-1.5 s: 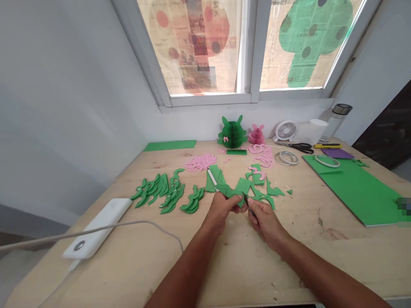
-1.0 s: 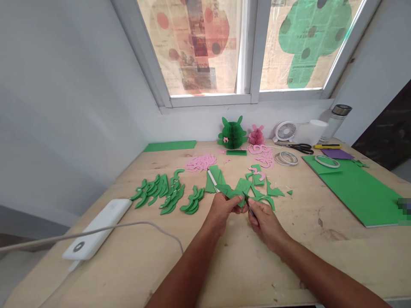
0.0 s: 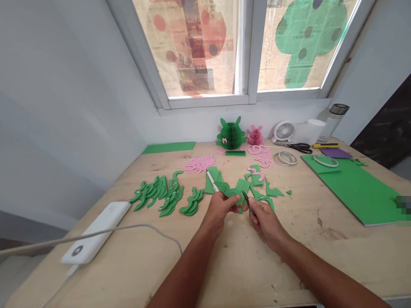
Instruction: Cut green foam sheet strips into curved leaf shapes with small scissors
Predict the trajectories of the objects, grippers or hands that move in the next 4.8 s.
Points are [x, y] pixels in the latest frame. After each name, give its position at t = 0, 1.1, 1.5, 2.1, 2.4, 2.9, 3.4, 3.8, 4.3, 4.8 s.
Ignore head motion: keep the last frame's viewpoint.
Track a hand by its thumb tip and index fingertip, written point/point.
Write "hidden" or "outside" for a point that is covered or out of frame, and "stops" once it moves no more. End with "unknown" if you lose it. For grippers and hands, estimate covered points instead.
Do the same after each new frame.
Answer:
small dark scissors: [249, 204] [249, 201] [249, 202] [249, 203] [248, 203] [249, 205] [250, 205] [250, 207] [250, 207] [255, 198]
right hand: [249, 197]/[246, 211] [250, 197]/[252, 214] [250, 198]/[249, 213] [250, 197]/[245, 208] [249, 198]/[244, 210] [249, 198]/[245, 212] [251, 196]/[245, 212] [249, 196]/[244, 211] [249, 196]/[244, 211] [256, 191]/[249, 204]

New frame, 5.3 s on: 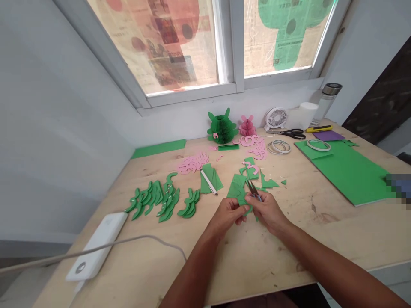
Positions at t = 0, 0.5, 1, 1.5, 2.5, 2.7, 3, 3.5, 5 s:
small dark scissors: [254, 191] [255, 189] [255, 190] [259, 187] [258, 188] [258, 187] [257, 187] [250, 198] [248, 209]
green foam piece: [241, 199] [239, 197] [238, 194] [240, 192] [241, 195] [241, 195] [237, 192] [225, 190] [226, 192]
left hand: [252, 206]/[245, 216] [238, 193]/[231, 200] [236, 193]/[232, 196] [236, 192]/[233, 197] [237, 193]/[236, 198] [240, 195]/[239, 199] [239, 194]/[239, 197] [231, 188]/[231, 193] [234, 191]/[235, 198]
right hand: [246, 195]/[249, 202] [248, 192]/[251, 200] [246, 195]/[249, 197] [250, 190]/[252, 196] [249, 191]/[252, 196] [249, 191]/[251, 196] [249, 191]/[250, 195] [248, 192]/[245, 202] [244, 197]/[240, 207]

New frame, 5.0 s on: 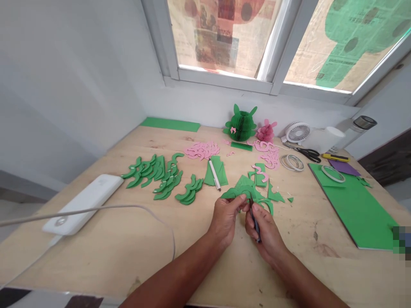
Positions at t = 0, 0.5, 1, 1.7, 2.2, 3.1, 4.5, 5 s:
small dark scissors: [254, 218] [254, 218] [255, 219] [255, 218] [255, 218] [254, 218] [251, 210] [250, 209]
left hand: [247, 195]/[245, 203] [248, 195]/[245, 202] [248, 195]/[245, 202] [248, 195]/[245, 202] [248, 195]/[245, 201] [248, 195]/[245, 203] [247, 196]/[242, 195] [244, 194]/[239, 192]

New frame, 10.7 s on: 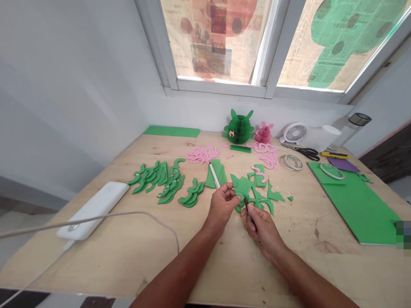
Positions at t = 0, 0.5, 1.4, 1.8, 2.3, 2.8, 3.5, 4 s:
left hand: [243, 197]/[237, 189] [243, 199]/[238, 190] [244, 197]/[238, 187] [246, 197]/[239, 198] [244, 195]/[239, 194] [244, 195]/[240, 192] [244, 196]/[240, 191] [248, 198]/[242, 199]

